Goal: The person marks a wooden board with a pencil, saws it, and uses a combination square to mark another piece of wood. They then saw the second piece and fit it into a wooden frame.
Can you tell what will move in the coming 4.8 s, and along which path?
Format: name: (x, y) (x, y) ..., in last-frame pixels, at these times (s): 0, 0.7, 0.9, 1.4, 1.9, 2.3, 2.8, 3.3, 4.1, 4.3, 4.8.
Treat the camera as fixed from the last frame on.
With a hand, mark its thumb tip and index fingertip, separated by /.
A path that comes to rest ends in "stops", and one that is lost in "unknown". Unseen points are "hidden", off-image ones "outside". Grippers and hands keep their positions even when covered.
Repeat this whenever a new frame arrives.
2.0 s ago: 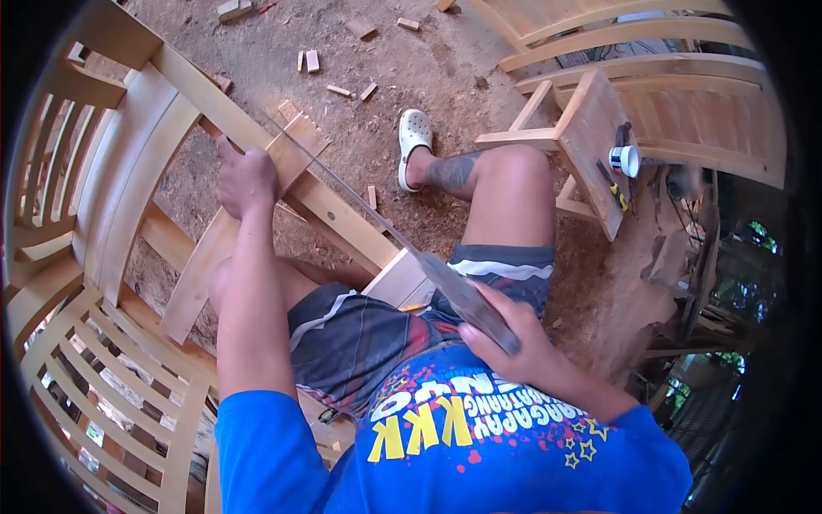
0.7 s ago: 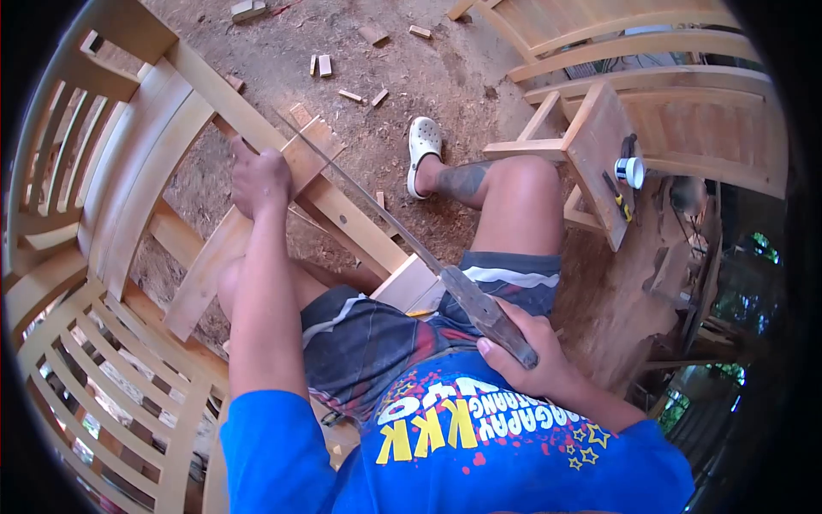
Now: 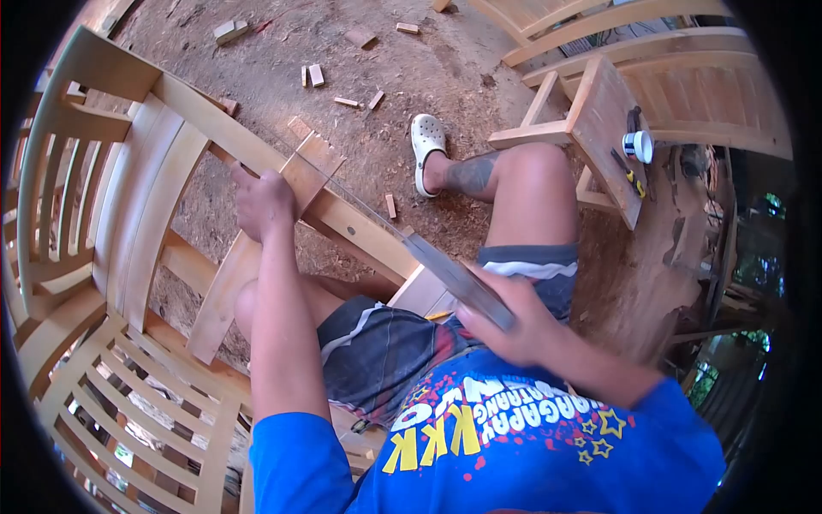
hand saw: (401, 235) (311, 157) (286, 147) (299, 156) (410, 240) (338, 191) (280, 141) (376, 218) (313, 176) (320, 176) (378, 218)
light wooden board: (250, 248) (246, 258) (250, 261) (246, 262) (252, 255) (240, 275) (239, 266) (249, 256) (241, 249) (240, 256) (245, 255)
right hand: (460, 316)/(455, 267) (347, 218)/(359, 210) (332, 195)/(345, 183) (343, 212)/(357, 213) (475, 329)/(471, 282) (404, 271)/(398, 239) (309, 190)/(326, 189) (441, 297)/(434, 259) (362, 234)/(363, 205) (372, 239)/(376, 216) (445, 298)/(445, 245)

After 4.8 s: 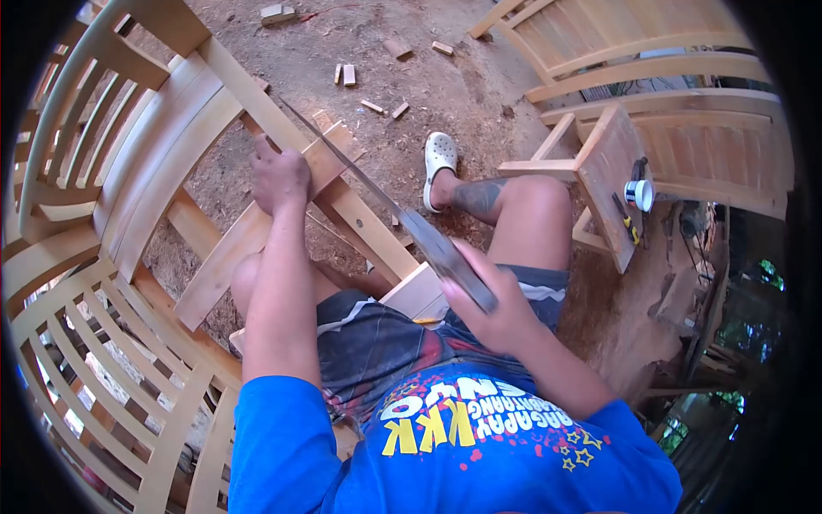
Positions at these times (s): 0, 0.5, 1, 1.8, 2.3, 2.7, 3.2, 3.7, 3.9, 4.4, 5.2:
hand saw: (396, 209) (342, 149) (345, 156) (380, 187) (360, 170) (416, 233) (446, 270) (420, 233) (435, 255) (442, 267) (421, 218)
right hand: (445, 291)/(451, 245) (368, 206)/(372, 179) (373, 211)/(375, 183) (415, 253)/(418, 211) (386, 226)/(395, 190) (452, 303)/(452, 257) (489, 352)/(492, 303) (462, 314)/(461, 264) (475, 330)/(474, 283) (482, 344)/(484, 295) (455, 286)/(460, 239)

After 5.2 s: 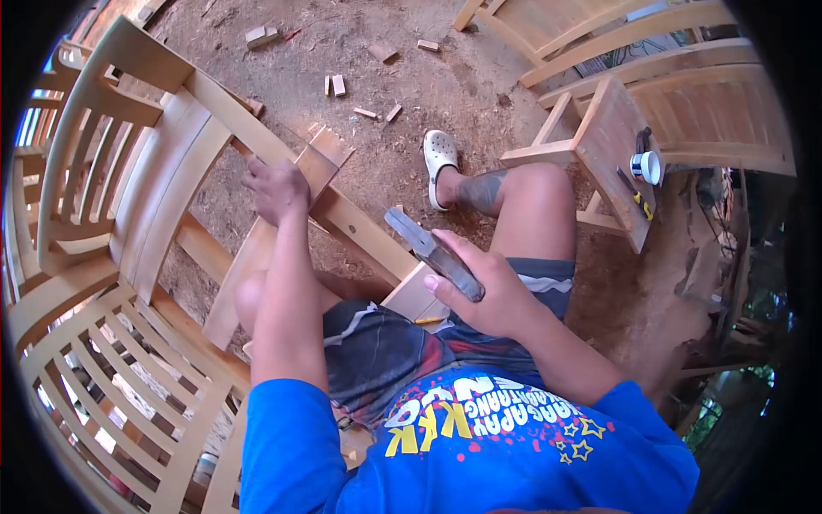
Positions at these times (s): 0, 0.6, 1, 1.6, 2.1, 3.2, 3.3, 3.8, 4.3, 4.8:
hand saw: (392, 217) (385, 214) (429, 249) (432, 250) (408, 229) (378, 194) (394, 205) (405, 185) (398, 218) (375, 200)
light wooden board: (261, 240) (263, 233) (262, 233) (263, 234) (262, 232) (259, 232) (259, 234) (247, 245) (267, 214) (273, 212)
left hand: (279, 161)/(252, 159) (281, 163)/(252, 157) (281, 162)/(252, 156) (280, 163)/(252, 156) (279, 163)/(250, 156) (283, 164)/(255, 158) (283, 164)/(254, 159) (286, 234)/(260, 189) (277, 237)/(265, 200) (280, 237)/(266, 203)
right hand: (430, 281)/(437, 233) (427, 276)/(425, 233) (475, 319)/(475, 270) (485, 326)/(484, 280) (457, 298)/(453, 252) (411, 250)/(411, 207) (427, 264)/(427, 223) (439, 255)/(441, 211) (450, 291)/(444, 242) (417, 255)/(409, 210)

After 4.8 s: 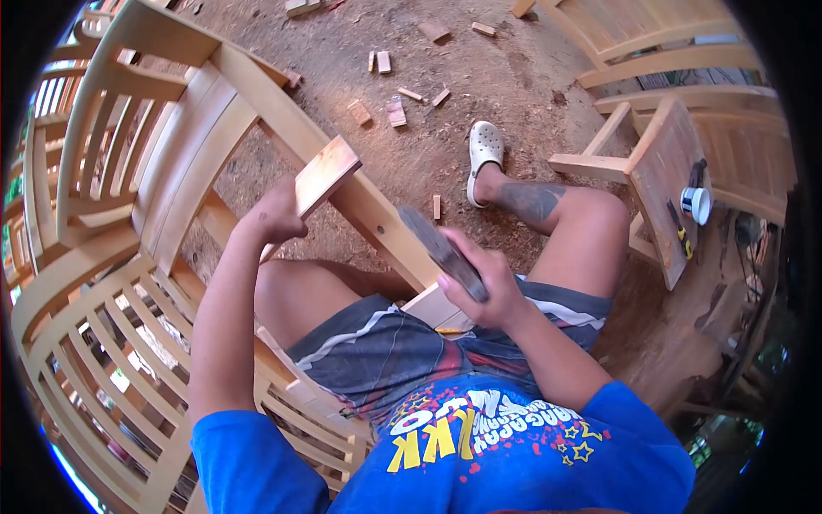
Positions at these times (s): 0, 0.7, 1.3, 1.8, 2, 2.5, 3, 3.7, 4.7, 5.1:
hand saw: (406, 215) (381, 181) (387, 174) (559, 118) (655, 139) (660, 198) (657, 180) (657, 182) (634, 163) (634, 163)
light wooden board: (298, 202) (300, 201) (296, 202) (298, 194) (296, 190) (283, 229) (290, 233) (281, 247) (259, 250) (257, 250)
left hand: (303, 230)/(291, 191) (303, 230)/(292, 191) (301, 231)/(289, 190) (301, 229)/(288, 184) (298, 221)/(282, 178) (346, 235)/(309, 187) (390, 222)/(357, 168) (470, 273)/(435, 229) (268, 279)/(237, 264) (259, 273)/(233, 247)
right hand: (445, 282)/(443, 230) (424, 266)/(426, 212) (430, 267)/(434, 212) (610, 226)/(588, 196) (689, 235)/(675, 233) (677, 266)/(659, 258) (672, 243)/(657, 246) (672, 251)/(683, 257) (323, 231)/(304, 201) (346, 168)/(354, 141)

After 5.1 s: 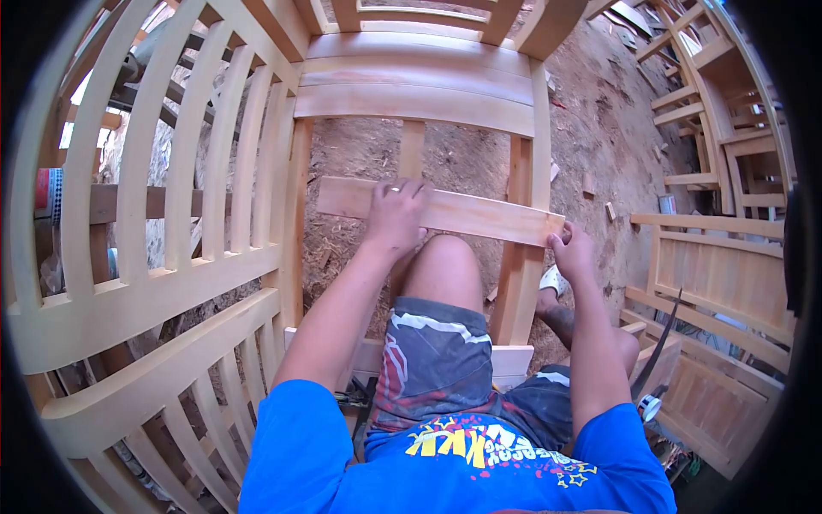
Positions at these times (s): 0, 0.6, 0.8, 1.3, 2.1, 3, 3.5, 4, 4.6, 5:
light wooden board: (441, 209) (410, 141) (414, 143) (436, 141) (454, 143) (420, 139) (455, 141) (458, 141) (426, 140) (403, 141)
left hand: (422, 226)/(431, 185) (389, 152)/(397, 122) (392, 156)/(400, 125) (392, 160)/(400, 127) (389, 158)/(400, 126) (393, 160)/(398, 131) (389, 159)/(398, 129) (384, 161)/(398, 128) (392, 156)/(399, 136) (392, 158)/(374, 124)
right hand: (554, 235)/(565, 224) (529, 169)/(539, 161) (528, 168)/(538, 161) (527, 169)/(536, 161) (528, 171)/(539, 173) (522, 168)/(533, 164) (528, 170)/(544, 168) (527, 169)/(536, 176) (525, 170)/(538, 168) (527, 171)/(541, 168)

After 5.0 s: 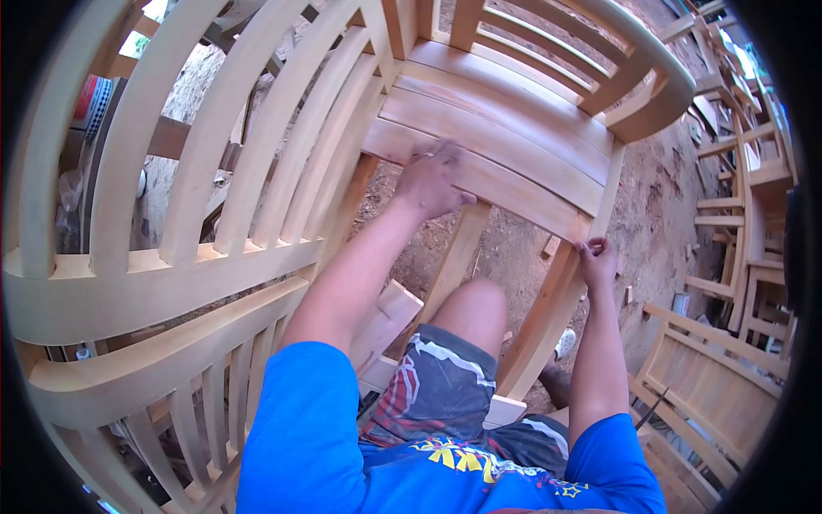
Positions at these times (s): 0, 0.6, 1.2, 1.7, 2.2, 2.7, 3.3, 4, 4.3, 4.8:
light wooden board: (478, 177) (484, 178) (498, 186) (486, 183) (481, 177) (492, 180) (504, 185) (491, 188) stops
pale wooden board with a dark streak: (383, 326) (383, 326) (383, 326) (383, 326) (383, 326) (383, 326) (383, 326) (347, 339) (348, 335) (429, 360)
left hand: (466, 193)/(459, 152) (459, 182)/(434, 136) (454, 181)/(434, 133) (456, 182)/(429, 139) (457, 182)/(433, 134) (456, 186)/(432, 140) (456, 179)/(445, 154) (353, 368)/(324, 325) (352, 366)/(326, 327) (432, 389)/(445, 322)
right hand: (577, 243)/(589, 244) (579, 245)/(590, 246) (574, 244)/(595, 248) (569, 241)/(585, 246) (577, 243)/(590, 248) (576, 247)/(591, 247) (537, 415)/(546, 411) (524, 401)/(529, 396) (524, 402)/(529, 397) (528, 394)/(532, 389)

